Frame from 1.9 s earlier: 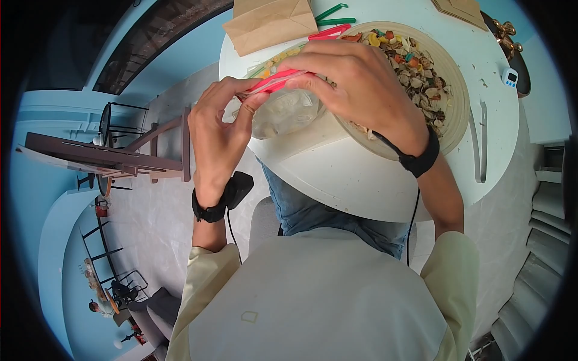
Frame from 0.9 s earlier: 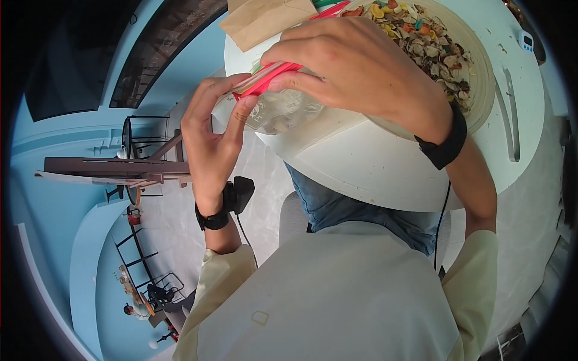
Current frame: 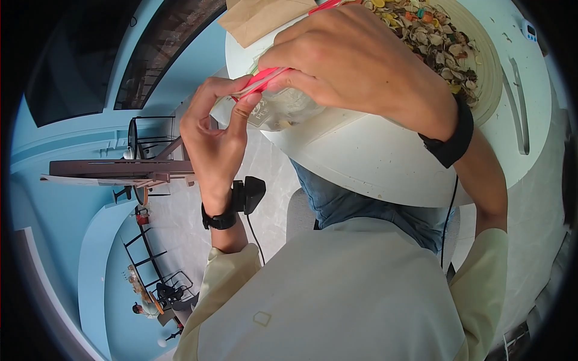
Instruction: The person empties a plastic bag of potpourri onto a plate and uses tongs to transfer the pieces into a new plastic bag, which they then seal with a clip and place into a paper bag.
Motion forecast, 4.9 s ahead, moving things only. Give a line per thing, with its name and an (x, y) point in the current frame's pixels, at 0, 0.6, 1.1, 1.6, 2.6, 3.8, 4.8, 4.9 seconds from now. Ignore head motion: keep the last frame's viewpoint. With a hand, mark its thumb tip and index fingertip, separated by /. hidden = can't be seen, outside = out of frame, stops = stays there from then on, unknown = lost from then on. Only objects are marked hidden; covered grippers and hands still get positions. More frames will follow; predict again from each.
pink sealing clip: (269, 78) (277, 73) (288, 62) (286, 66) hidden hidden hidden hidden
clear zip bag of potpourri: (280, 105) (286, 104) (292, 98) (294, 97) hidden (294, 91) (314, 102) (313, 102)
left hand: (258, 94)/(249, 85) (260, 92)/(252, 83) (262, 91)/(251, 82) (259, 92)/(248, 84) (279, 113)/(232, 61) (240, 102)/(232, 100) (267, 101)/(273, 82) (263, 97)/(264, 83)
right hand: (273, 62)/(280, 53) (279, 58)/(287, 54) (290, 53)/(299, 47) (292, 59)/(302, 47) unknown

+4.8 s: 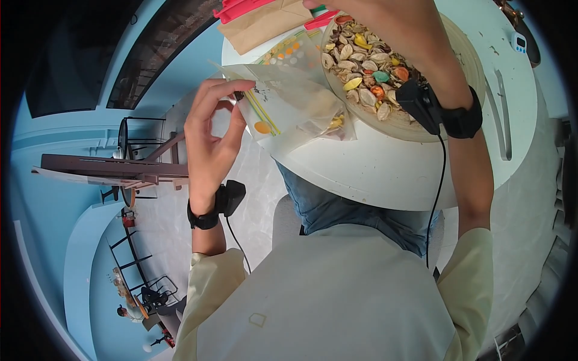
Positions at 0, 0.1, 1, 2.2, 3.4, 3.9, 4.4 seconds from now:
clear zip bag of potpourri: (291, 106) (290, 106) (282, 92) (279, 94) (279, 93) (275, 94) (274, 96)
left hand: (246, 105)/(252, 86) (242, 101)/(244, 87) (230, 79)/(230, 74) (226, 80)/(223, 77) (246, 89)/(236, 76) (243, 89)/(232, 72) (237, 85)/(229, 72)

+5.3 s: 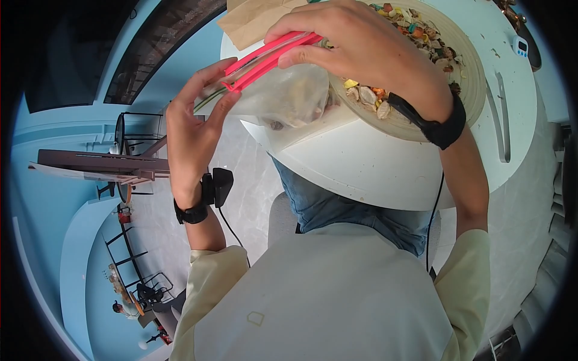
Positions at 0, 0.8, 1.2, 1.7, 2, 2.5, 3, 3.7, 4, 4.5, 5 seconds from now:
pink sealing clip: (271, 56) (269, 62) (266, 60) (260, 64) (261, 63) (276, 51) (277, 56) (277, 62) (277, 54) (276, 64) (276, 66)
left hand: (241, 93)/(231, 65) (226, 90)/(226, 61) (249, 90)/(240, 68) (241, 85)/(233, 77) (243, 82)/(233, 75) (257, 90)/(238, 54) (238, 85)/(232, 62) (241, 81)/(223, 75) (249, 92)/(230, 92) (260, 93)/(238, 94) (251, 93)/(223, 70)
right hand: (290, 61)/(283, 43) (291, 67)/(284, 48) (288, 66)/(281, 46) (271, 80)/(263, 58) (269, 76)/(261, 55) (289, 58)/(280, 39) (296, 59)/(286, 40) (293, 60)/(283, 40) (297, 58)/(285, 38) (287, 69)/(271, 48) (286, 74)/(270, 50)

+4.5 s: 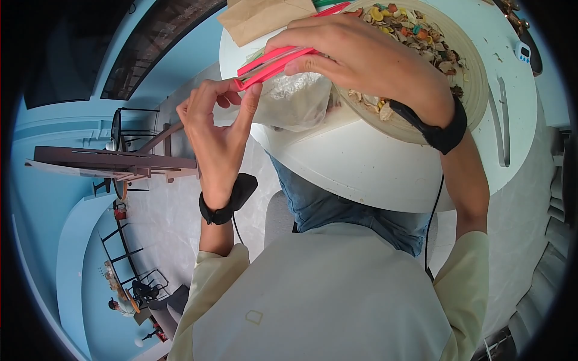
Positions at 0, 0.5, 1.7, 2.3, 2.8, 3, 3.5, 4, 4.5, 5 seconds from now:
pink sealing clip: (280, 62) (280, 65) (320, 147) (335, 143) stops
clear zip bag of potpourri: (288, 97) (286, 100) (247, 74) (251, 78) (252, 55) (271, 35) (273, 28) (281, 17) (288, 14) (283, 15)
brown paper bag with orange tab: (264, 15) (264, 15) (264, 15) (264, 15) (264, 15) (264, 15) (264, 15) outside outside outside
left hand: (263, 92)/(240, 92) (254, 92)/(225, 68) (203, 69)/(197, 69) (218, 72)/(211, 69) (210, 27)/(209, 22) (237, 9)/outside (227, 2)/(224, 15) (233, 2)/(231, 10) (232, 6)/(230, 12) outside
right hand: (293, 69)/(277, 46) (292, 74)/(275, 48) (349, 151)/(341, 140) (289, 67)/(296, 16) (272, 50)/(299, 48) (291, 50)/(317, 52) (296, 42)/(319, 46) (302, 22)/(315, 27) (322, 30)/outside (320, 45)/(302, 32)

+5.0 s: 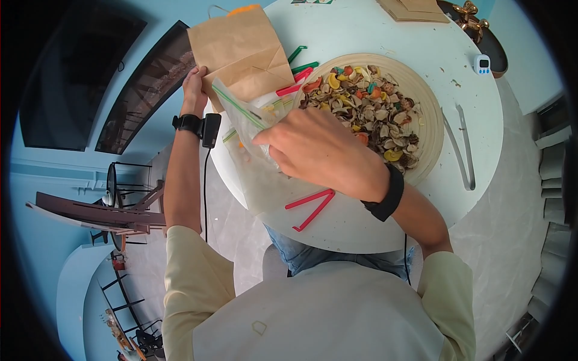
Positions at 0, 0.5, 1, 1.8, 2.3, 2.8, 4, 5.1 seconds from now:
clear zip bag of potpourri: (251, 122) (247, 123) (232, 122) (250, 143) stops
brown paper bag with orange tab: (240, 56) (172, 62) (186, 164) (218, 196) (207, 189) (203, 193) (252, 221) (286, 238)
left hand: (205, 66)/(206, 65) (145, 100)/(145, 92) (142, 170)/(149, 154) (176, 187)/(178, 181) (168, 177)/(168, 169) (165, 192)/(156, 180) (177, 224)/(192, 202) (196, 252)/(212, 223)
right hand: (281, 143)/(267, 133) (275, 148)/(276, 144) (251, 156)/(242, 138) (247, 217)/(243, 211) (219, 229)/(229, 211) (227, 210)/(250, 211) (245, 252)/(218, 219) (272, 264)/(245, 229)

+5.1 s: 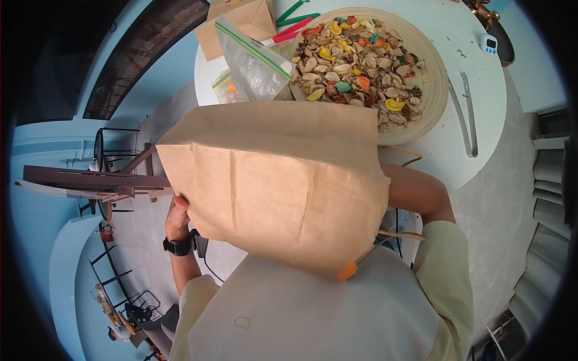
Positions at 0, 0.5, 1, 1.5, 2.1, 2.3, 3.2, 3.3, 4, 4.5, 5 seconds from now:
clear zip bag of potpourri: (255, 67) (255, 67) (255, 67) (255, 67) (255, 67) (255, 67) (255, 67) (255, 67) (245, 81) (243, 78) (260, 65)
brown paper bag with orange tab: (275, 180) (240, 166) (174, 143) (173, 126) (189, 115) (197, 107) (215, 149) (214, 148) (193, 140) (192, 150) (197, 152)
left hand: (176, 201)/(195, 173) (152, 182)/(172, 162) (149, 175)/(168, 158) (157, 167)/(172, 150) (160, 151)/(180, 134) (162, 145)/(184, 129) (163, 124)/(169, 124) (160, 125)/(164, 126) (136, 138)/(141, 133) (141, 149)/(145, 146) (160, 144)/(161, 142)
right hand: (259, 205)/(230, 156) (213, 200)/(185, 153) (192, 175)/(168, 119) (193, 130)/(189, 70) (219, 145)/(228, 133) (222, 136)/(223, 127) (224, 131)/(218, 122) (220, 134)/(216, 122) (256, 97)/(279, 74) (240, 70)/(263, 75) (314, 3)/(310, 24)

